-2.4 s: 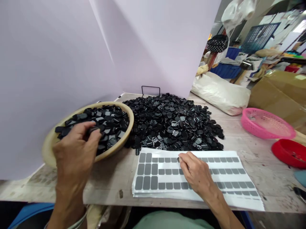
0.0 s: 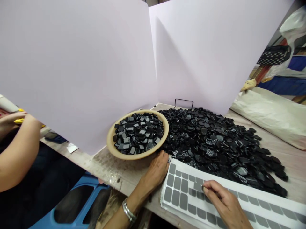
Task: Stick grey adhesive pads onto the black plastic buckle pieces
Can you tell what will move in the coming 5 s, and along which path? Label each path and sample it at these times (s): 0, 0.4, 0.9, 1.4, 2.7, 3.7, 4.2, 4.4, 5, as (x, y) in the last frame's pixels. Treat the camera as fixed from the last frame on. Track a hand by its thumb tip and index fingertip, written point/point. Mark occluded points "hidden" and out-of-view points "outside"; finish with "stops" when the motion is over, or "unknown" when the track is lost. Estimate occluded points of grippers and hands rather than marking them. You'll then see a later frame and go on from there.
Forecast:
small metal blade tool: (202, 187) (207, 191) (211, 209) (213, 210) (214, 193) (206, 192) (190, 182) (194, 183) (209, 186)
black plastic buckle piece: hidden (175, 170) (205, 195) (205, 187) (207, 190) hidden hidden hidden hidden
grey adhesive pad: (197, 186) (201, 192) (205, 209) (208, 209) (207, 190) hidden hidden hidden hidden
grey adhesive pad: (185, 186) (185, 186) (185, 186) (185, 186) (185, 186) (185, 186) (185, 186) (185, 186) (204, 185)
left hand: (168, 164)/(171, 162) (175, 170)/(175, 165) (207, 186)/(207, 185) (215, 201)/(209, 183) (216, 203)/(210, 188) (177, 185)/(180, 186) (178, 201)/(187, 209) unknown
right hand: (205, 188)/(203, 190) (208, 192)/(203, 188) (215, 210)/(200, 187) (218, 211)/(206, 192) (220, 197)/(209, 191) (212, 192)/(207, 193) (196, 186)/(192, 187) (192, 183)/(191, 187) (211, 186)/(209, 191)

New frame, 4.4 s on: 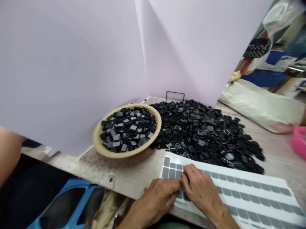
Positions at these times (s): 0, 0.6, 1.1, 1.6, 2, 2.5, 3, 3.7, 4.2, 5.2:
small metal blade tool: (186, 173) (200, 174) (210, 180) (207, 186) (204, 197) (209, 178) (207, 178) (213, 173) (194, 174) hidden
black plastic buckle piece: hidden hidden hidden (188, 146) (198, 174) (202, 177) (201, 176) hidden hidden hidden
grey adhesive pad: (179, 174) (196, 174) (205, 179) (203, 186) (199, 198) (202, 176) (202, 176) hidden hidden hidden
right hand: (185, 173)/(184, 177) (202, 174)/(200, 179) (213, 179)/(208, 182) (210, 183)/(200, 171) (208, 196)/(196, 176) (216, 182)/(207, 175) (214, 183)/(204, 176) (216, 178)/(209, 170) (199, 174)/(196, 178) (178, 172)/(176, 174)

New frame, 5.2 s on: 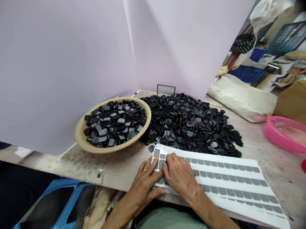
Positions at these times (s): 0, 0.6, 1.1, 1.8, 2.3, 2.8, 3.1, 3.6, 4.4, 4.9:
small metal blade tool: hidden hidden hidden (189, 184) (190, 184) hidden hidden hidden hidden (188, 162)
black plastic buckle piece: hidden hidden hidden (181, 168) (182, 168) (186, 172) (185, 172) (185, 172) (183, 171) hidden
grey adhesive pad: (162, 165) (180, 165) (182, 172) (187, 184) (187, 185) (188, 170) (187, 171) (186, 170) hidden hidden
right hand: (169, 163)/(167, 164) (181, 168)/(181, 167) (185, 168)/(184, 168) (191, 185)/(182, 165) (194, 184)/(185, 172) (198, 174)/(190, 170) (197, 175)/(189, 173) (196, 175)/(189, 173) (191, 173)/(185, 168) (191, 162)/(189, 165)

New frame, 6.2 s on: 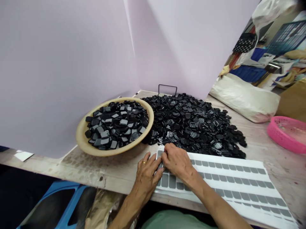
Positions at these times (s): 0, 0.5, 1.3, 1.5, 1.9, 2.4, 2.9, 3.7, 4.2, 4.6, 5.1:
small metal blade tool: hidden (186, 168) (194, 187) (197, 187) (203, 173) (198, 173) (196, 174) (197, 165) (173, 164) (164, 164) (179, 168)
grey adhesive pad: (160, 155) (181, 167) (188, 188) (192, 188) (197, 173) (191, 172) (190, 172) hidden hidden hidden hidden
left hand: (160, 169)/(162, 158) (167, 143)/(168, 141) (192, 162)/(191, 166) (195, 176)/(192, 165) (196, 182)/(194, 170) (198, 182)/(196, 170) (197, 182)/(195, 170) (139, 120)/(137, 111) (160, 169)/(158, 156) stops
right hand: (166, 152)/(166, 155) (190, 166)/(190, 172) (197, 187)/(187, 168) (200, 188)/(188, 172) (206, 177)/(199, 170) (203, 176)/(195, 171) (202, 176)/(193, 173) (201, 167)/(197, 166) (177, 165)/(175, 168) (168, 166)/(165, 165) (168, 161)/(167, 164)

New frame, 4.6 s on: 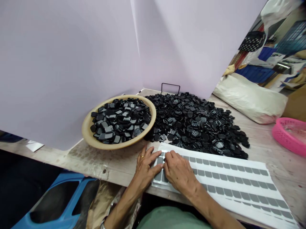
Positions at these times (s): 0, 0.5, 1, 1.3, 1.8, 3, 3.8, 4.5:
small metal blade tool: (165, 160) (180, 165) (198, 171) (201, 169) (194, 179) (199, 170) (197, 170) (198, 161)
grey adhesive pad: (160, 161) (160, 158) (192, 170) (196, 168) (189, 179) (192, 168) (190, 168) hidden
left hand: (160, 165)/(160, 152) (160, 164)/(160, 152) (167, 137)/(166, 136) (169, 133)/(168, 136) (192, 158)/(193, 156) (198, 178)/(199, 166) (198, 176)/(197, 165) (147, 122)/(148, 112)
right hand: (168, 162)/(166, 162) (169, 157)/(167, 160) (200, 171)/(201, 179) (204, 169)/(201, 170) (195, 177)/(187, 164) (205, 173)/(198, 169) (203, 173)/(194, 169) (202, 165)/(199, 163)

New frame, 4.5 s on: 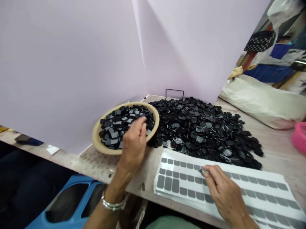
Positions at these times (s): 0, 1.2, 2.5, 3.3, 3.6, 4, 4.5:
small metal blade tool: (203, 170) (181, 182) (206, 180) (197, 183) (196, 183) (197, 176) (198, 170)
black plastic buckle piece: hidden hidden (186, 172) (190, 181) (190, 181) (192, 184) hidden
grey adhesive pad: (175, 186) hidden (200, 179) (190, 180) (190, 180) hidden hidden
left hand: (149, 130)/(150, 121) (174, 189)/(176, 171) (195, 181)/(190, 168) (202, 194)/(195, 178) (202, 194)/(195, 178) (196, 181)/(195, 182) (135, 125)/(136, 120)
right hand: (207, 175)/(203, 173) (184, 184)/(182, 186) (212, 183)/(206, 180) (203, 185)/(196, 182) (203, 185)/(195, 182) (199, 186)/(192, 186) (203, 173)/(200, 171)

